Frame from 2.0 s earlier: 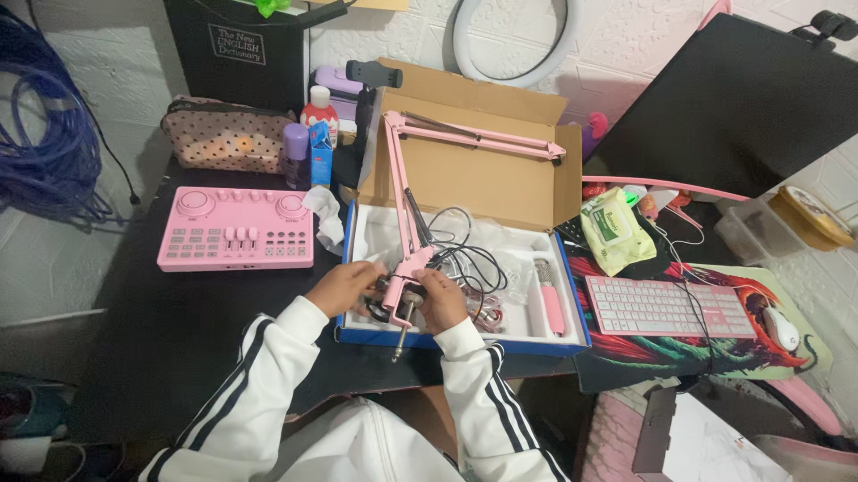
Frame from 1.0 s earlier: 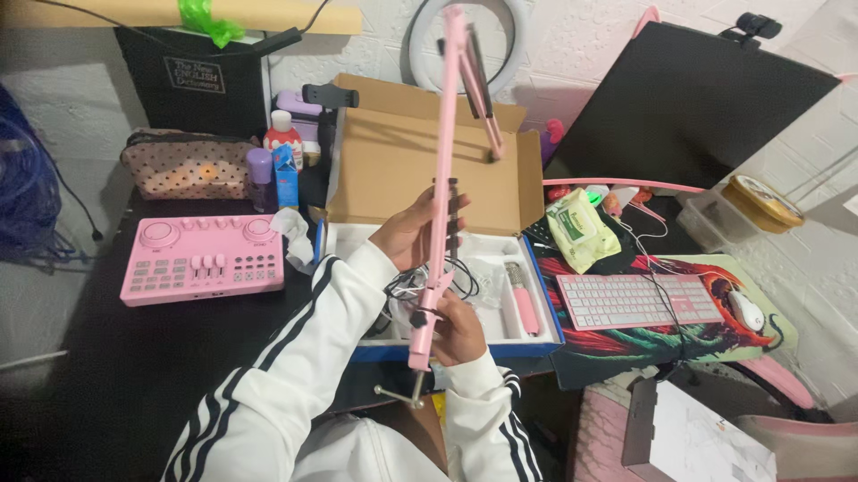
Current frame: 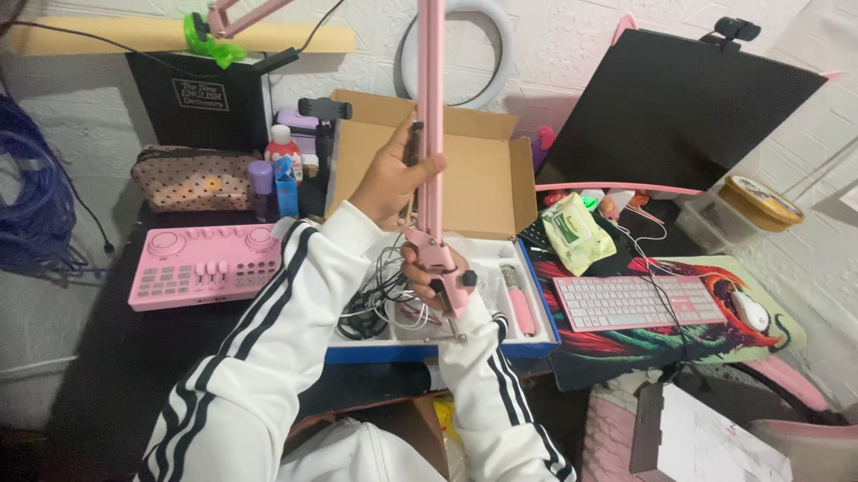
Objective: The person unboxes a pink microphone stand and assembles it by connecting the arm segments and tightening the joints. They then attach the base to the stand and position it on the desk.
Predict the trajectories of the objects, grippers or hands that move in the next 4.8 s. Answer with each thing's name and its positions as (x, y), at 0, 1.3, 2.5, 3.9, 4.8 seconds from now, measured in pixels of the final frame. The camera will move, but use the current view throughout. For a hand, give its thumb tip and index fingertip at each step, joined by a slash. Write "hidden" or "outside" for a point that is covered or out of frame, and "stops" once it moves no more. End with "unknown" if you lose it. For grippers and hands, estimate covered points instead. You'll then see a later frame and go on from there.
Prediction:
pink microphone boom arm: (430, 114) (419, 102) (372, 121) (452, 147) (443, 156)
left hand: (442, 161)/(426, 107) (405, 186)/(390, 128) (346, 240)/(334, 224) (372, 264)/(353, 233) (366, 271)/(347, 239)
right hand: (438, 237)/(409, 246) (375, 258)/(370, 252) (358, 288)/(365, 269) (369, 308)/(368, 293) (366, 315)/(366, 296)

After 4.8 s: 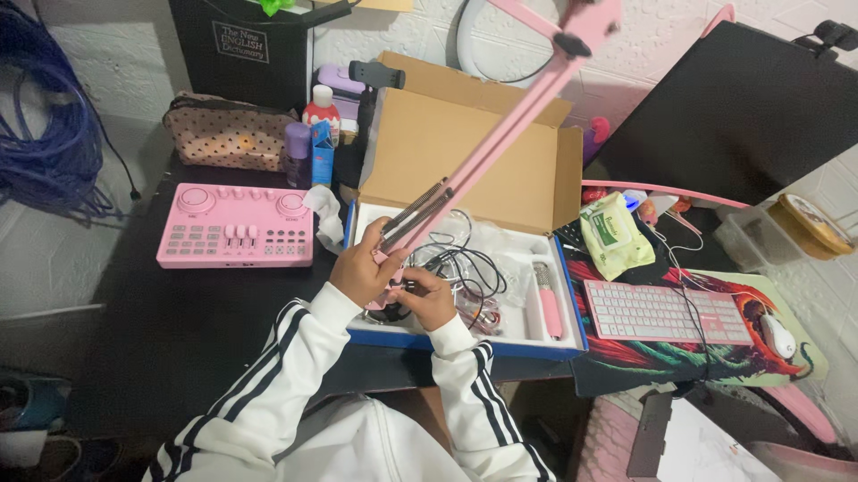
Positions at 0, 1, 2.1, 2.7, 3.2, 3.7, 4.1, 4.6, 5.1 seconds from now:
pink microphone boom arm: (499, 138) (472, 123) (479, 129) (486, 131) (487, 132) (489, 132) (475, 121) (464, 116) (448, 121)
left hand: (404, 253)/(387, 217) (394, 245)/(374, 212) (392, 249)/(371, 219) (388, 258)/(383, 229) (377, 278)/(387, 264) (375, 272)/(381, 260) (384, 275)/(377, 261) (382, 273)/(375, 262) (382, 266)/(375, 256)
right hand: (394, 295)/(396, 275) (404, 295)/(405, 280) (402, 280)/(402, 290) (401, 284)/(400, 299) (404, 285)/(401, 297) (404, 284)/(401, 297) (398, 286)/(399, 295) (398, 275)/(397, 295) (399, 271)/(395, 294)

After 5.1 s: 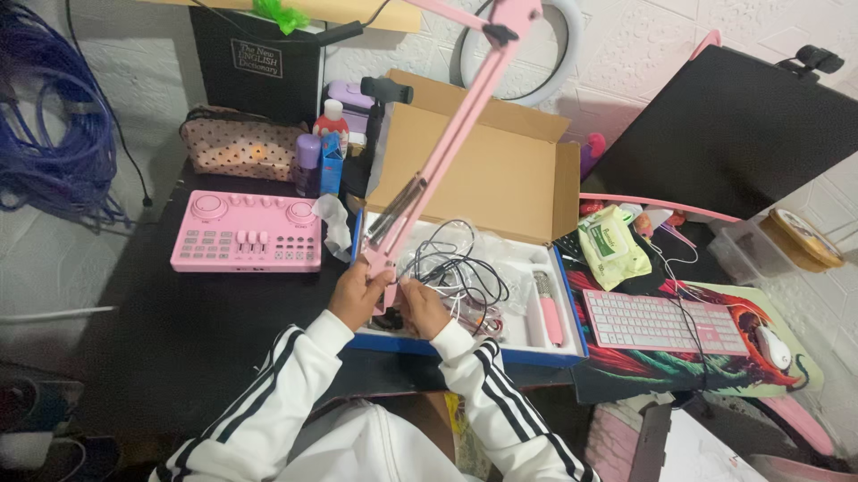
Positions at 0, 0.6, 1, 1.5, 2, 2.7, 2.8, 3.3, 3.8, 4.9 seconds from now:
pink microphone boom arm: (454, 134) (463, 66) (471, 14) outside outside outside outside (390, 13) (496, 124) (445, 195)
left hand: (390, 274)/(382, 264) (409, 242)/(402, 228) (403, 206)/(384, 199) (323, 205)/(304, 190) (218, 206)/(170, 169) (93, 189)/(90, 187) (100, 193)/(99, 190) (130, 198)/(143, 199) (237, 224)/(247, 221) (348, 307)/(348, 288)
right hand: (405, 279)/(401, 301) (402, 172)/(428, 139) (412, 79)/(477, 41) (327, 34)/outside outside outside outside (289, 43)/(294, 29) (440, 140)/(441, 134) (433, 202)/(426, 209)

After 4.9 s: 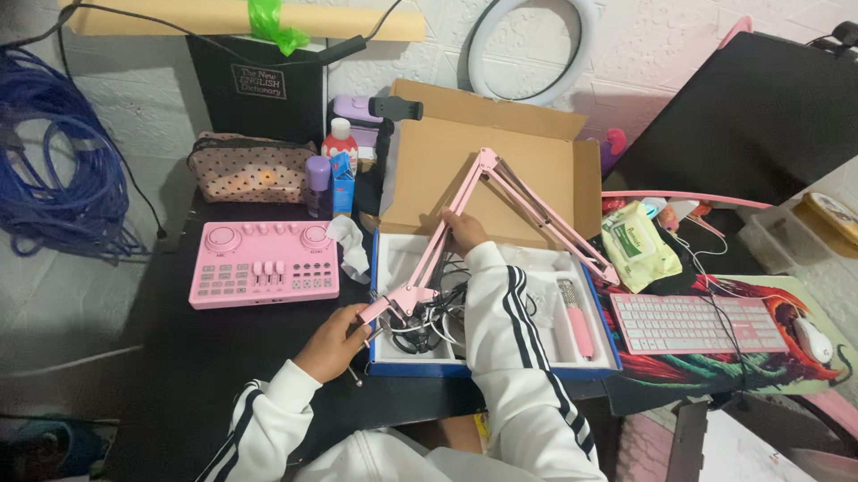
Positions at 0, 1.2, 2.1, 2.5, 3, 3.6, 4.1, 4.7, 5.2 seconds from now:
pink audio mixer: (265, 262) (274, 259) (275, 276) (282, 279) (274, 286) stops
crumpled white wipe: (349, 245) (352, 246) (351, 249) (284, 168) (238, 214) (245, 218) (248, 216) (252, 210) (288, 173)
polka-dot pouch: (252, 171) (252, 171) (252, 171) (252, 171) (250, 160) (263, 164) (266, 169) (243, 149) (194, 118)
left hand: (368, 328)/(366, 308) (216, 243)/(178, 227) (212, 247)/(201, 257) (201, 240)/(189, 248) (209, 172)/(191, 155) (248, 160)/(238, 133) (239, 160)/(213, 149) (185, 128)/(183, 139) (117, 97)/(119, 111)
right hand: (447, 211)/(440, 219) (362, 246)/(354, 234) (341, 241)/(339, 236) (303, 175)/(292, 154) (244, 229)/(254, 228) (231, 234)/(247, 232) (231, 238)/(247, 231) (234, 234)/(252, 223) (240, 190)/(287, 173)

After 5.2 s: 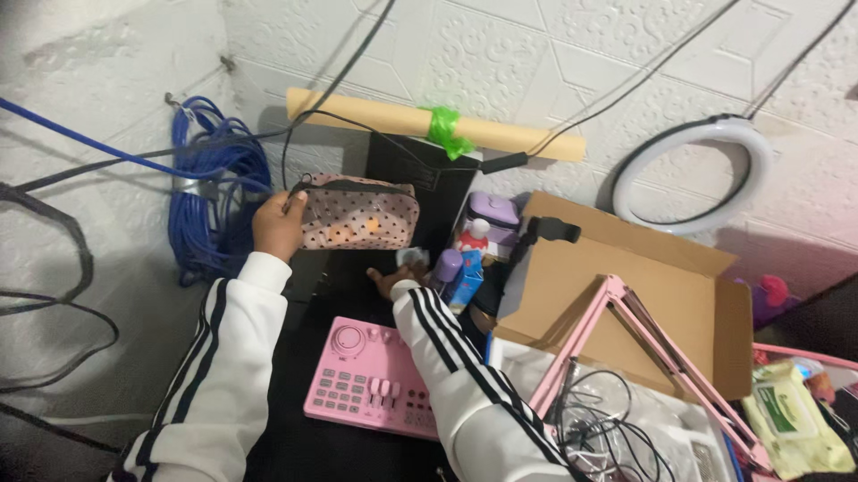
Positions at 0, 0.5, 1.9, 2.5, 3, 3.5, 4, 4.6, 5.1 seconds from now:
crumpled white wipe: (412, 261) (405, 258) (319, 267) (369, 261) (418, 254) (406, 264) (338, 269) (417, 266) (372, 291)
polka-dot pouch: (355, 214) (355, 216) (351, 221) (352, 213) (358, 221) (355, 222) (361, 225) (369, 227) (387, 245)
left hand: (302, 194)/(298, 203) (299, 193)/(294, 205) (293, 201)/(291, 210) (296, 197)/(294, 206) (307, 203)/(305, 214) (306, 205)/(306, 213) (314, 210)/(313, 219) (324, 212)/(322, 216) (347, 225)/(345, 230)
right hand: (365, 270)/(407, 256) (360, 262)/(401, 247) (309, 276)/(312, 256) (336, 281)/(358, 252) (370, 265)/(414, 248) (357, 276)/(398, 254) (316, 295)/(326, 267) (378, 285)/(399, 257) (393, 302)/(380, 298)

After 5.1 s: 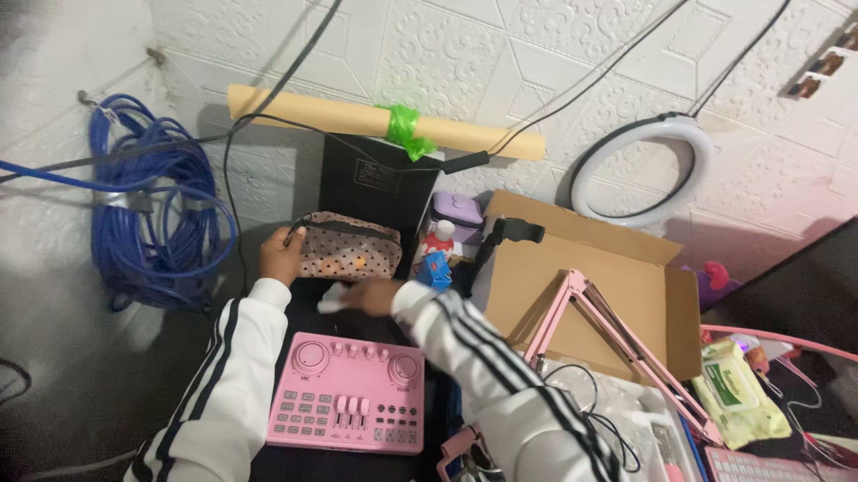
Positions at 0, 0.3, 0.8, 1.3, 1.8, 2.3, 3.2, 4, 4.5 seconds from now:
pink microphone boom arm: (550, 325) (550, 325) (550, 325) (550, 325) (550, 325) (550, 325) (541, 331) (529, 310) (558, 301)
crumpled white wipe: (334, 297) (401, 272) (458, 276) (455, 275) (454, 278) (462, 288) (469, 294) stops
purple-capped bottle: (427, 339) (427, 339) (427, 339) (415, 334) (425, 325) (416, 300) (426, 304) (421, 296) (421, 296)
left hand: (303, 229)/(301, 235) (322, 234)/(317, 234) (375, 277)/(375, 263) (440, 354)/(446, 350) (433, 345)/(444, 333) (426, 303)/(419, 278) (445, 313)/(430, 273) (548, 348)/(519, 337) (565, 338)/(551, 344)
right hand: (356, 308)/(343, 304) (422, 284)/(401, 271) (475, 286)/(463, 266) (465, 284)/(468, 276) (462, 291)/(462, 283) (466, 304)/(470, 283) (647, 348)/(643, 341) (674, 413)/(662, 399) (677, 431)/(663, 417)

